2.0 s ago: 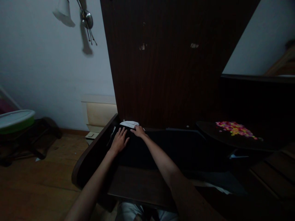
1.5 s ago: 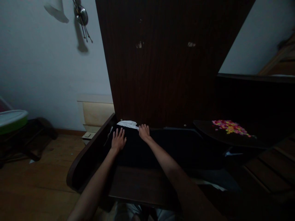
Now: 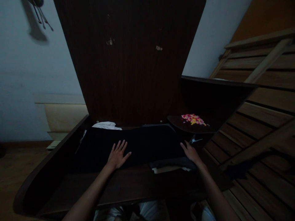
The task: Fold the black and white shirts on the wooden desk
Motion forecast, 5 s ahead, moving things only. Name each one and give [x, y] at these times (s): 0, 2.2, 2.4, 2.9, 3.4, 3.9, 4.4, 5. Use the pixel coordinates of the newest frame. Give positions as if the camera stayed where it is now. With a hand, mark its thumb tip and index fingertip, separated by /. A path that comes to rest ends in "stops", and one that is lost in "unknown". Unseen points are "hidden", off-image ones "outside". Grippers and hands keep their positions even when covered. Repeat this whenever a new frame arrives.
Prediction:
black shirt: [134, 146] [133, 147] [132, 147] [127, 148] [127, 149] [127, 149] [127, 148] [131, 149]
right hand: [181, 144]/[181, 142] [180, 139]/[182, 137] [173, 138]/[173, 134] [171, 144]/[171, 138] [174, 138]/[175, 134] [176, 135]/[173, 134] [180, 132]/[175, 132] [158, 150]/[161, 134]

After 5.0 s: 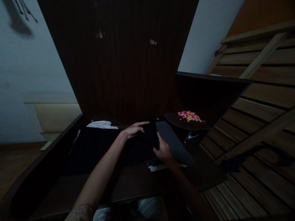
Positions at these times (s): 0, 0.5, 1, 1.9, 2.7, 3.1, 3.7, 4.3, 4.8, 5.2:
black shirt: [127, 148] [112, 147] [112, 149] [108, 149] [108, 149] [109, 149] [107, 148] [126, 142] [127, 150] [127, 150]
left hand: [144, 132]/[150, 122] [94, 144]/[103, 131] [105, 139]/[106, 131] [88, 142]/[87, 134] [82, 151]/[79, 150] [84, 148]/[75, 147] [84, 147]/[81, 141] [102, 142]/[103, 131] [107, 147]/[106, 147] [112, 149]/[111, 140]
right hand: [154, 147]/[156, 131] [137, 158]/[127, 148] [138, 164]/[125, 153] [130, 165]/[119, 158] [132, 169]/[122, 155] [126, 143]/[131, 135] [122, 142]/[123, 137] [146, 131]/[145, 124] [148, 138]/[148, 133] [147, 138]/[148, 133]

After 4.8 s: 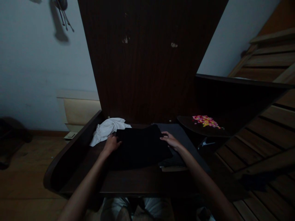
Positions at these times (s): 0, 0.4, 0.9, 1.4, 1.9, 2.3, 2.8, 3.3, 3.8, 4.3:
black shirt: [139, 147] [139, 148] [138, 148] [139, 147] [136, 151] [130, 152] [129, 155] [130, 152] stops
left hand: [121, 142]/[119, 142] [126, 144]/[125, 136] [119, 151]/[122, 140] [122, 140]/[117, 134] [118, 143]/[115, 135] [114, 160]/[101, 158] [106, 151]/[100, 148] [111, 140]/[107, 133] [130, 132]/[130, 127] [123, 131]/[121, 127]
right hand: [160, 138]/[160, 134] [159, 139]/[160, 134] [158, 139]/[159, 134] [153, 136]/[156, 137] [152, 140]/[147, 132] [142, 129]/[139, 121] [144, 133]/[144, 130] [138, 128]/[139, 125] [138, 131]/[140, 128] [140, 137]/[146, 131]

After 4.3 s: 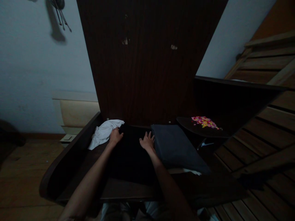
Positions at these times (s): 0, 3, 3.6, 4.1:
left hand: [122, 133]/[120, 129] [124, 129]/[120, 119] [122, 129]/[124, 123] [133, 134]/[133, 129]
right hand: [140, 139]/[146, 132] [152, 129]/[152, 125] [150, 131]/[148, 124] [136, 136]/[138, 131]

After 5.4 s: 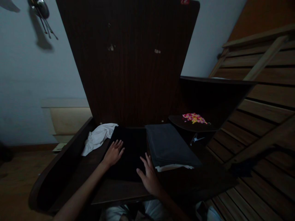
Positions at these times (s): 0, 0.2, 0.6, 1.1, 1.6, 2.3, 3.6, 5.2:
black shirt: [129, 153] [129, 154] [125, 153] [126, 153] [133, 148] [162, 142] [170, 144] [170, 144]
stack of folded grey and white clothes: [169, 146] [169, 146] [169, 146] [169, 146] [169, 146] [169, 146] [169, 146] [174, 166]
left hand: [123, 149]/[124, 143] [113, 152]/[110, 144] [112, 148]/[108, 146] [112, 148]/[112, 145] [116, 145]/[119, 135] [148, 141]/[146, 138] [154, 129]/[153, 132] [158, 145]/[157, 146]
right hand: [138, 168]/[139, 157] [145, 162]/[147, 155] [140, 150]/[138, 152] [138, 151]/[135, 143] [147, 143]/[143, 135] [176, 139]/[175, 135] [176, 131]/[176, 132] [185, 145]/[187, 141]

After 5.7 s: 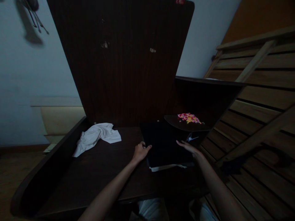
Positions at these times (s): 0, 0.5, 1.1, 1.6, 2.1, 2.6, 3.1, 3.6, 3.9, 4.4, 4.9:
black shirt: [164, 144] [164, 143] [152, 145] [152, 145] [152, 147] [154, 146] [153, 146] [151, 147] stops
stack of folded grey and white clothes: [168, 166] [167, 165] [153, 168] [152, 169] [150, 170] stops
left hand: [152, 146]/[147, 147] [151, 144]/[143, 140] [137, 145]/[133, 140] [139, 139]/[135, 129] [152, 141]/[147, 134] [152, 140]/[147, 133] [163, 153]/[159, 142] [165, 159]/[164, 149] [155, 153]/[153, 144] [138, 142]/[138, 137] [101, 137]/[100, 134]

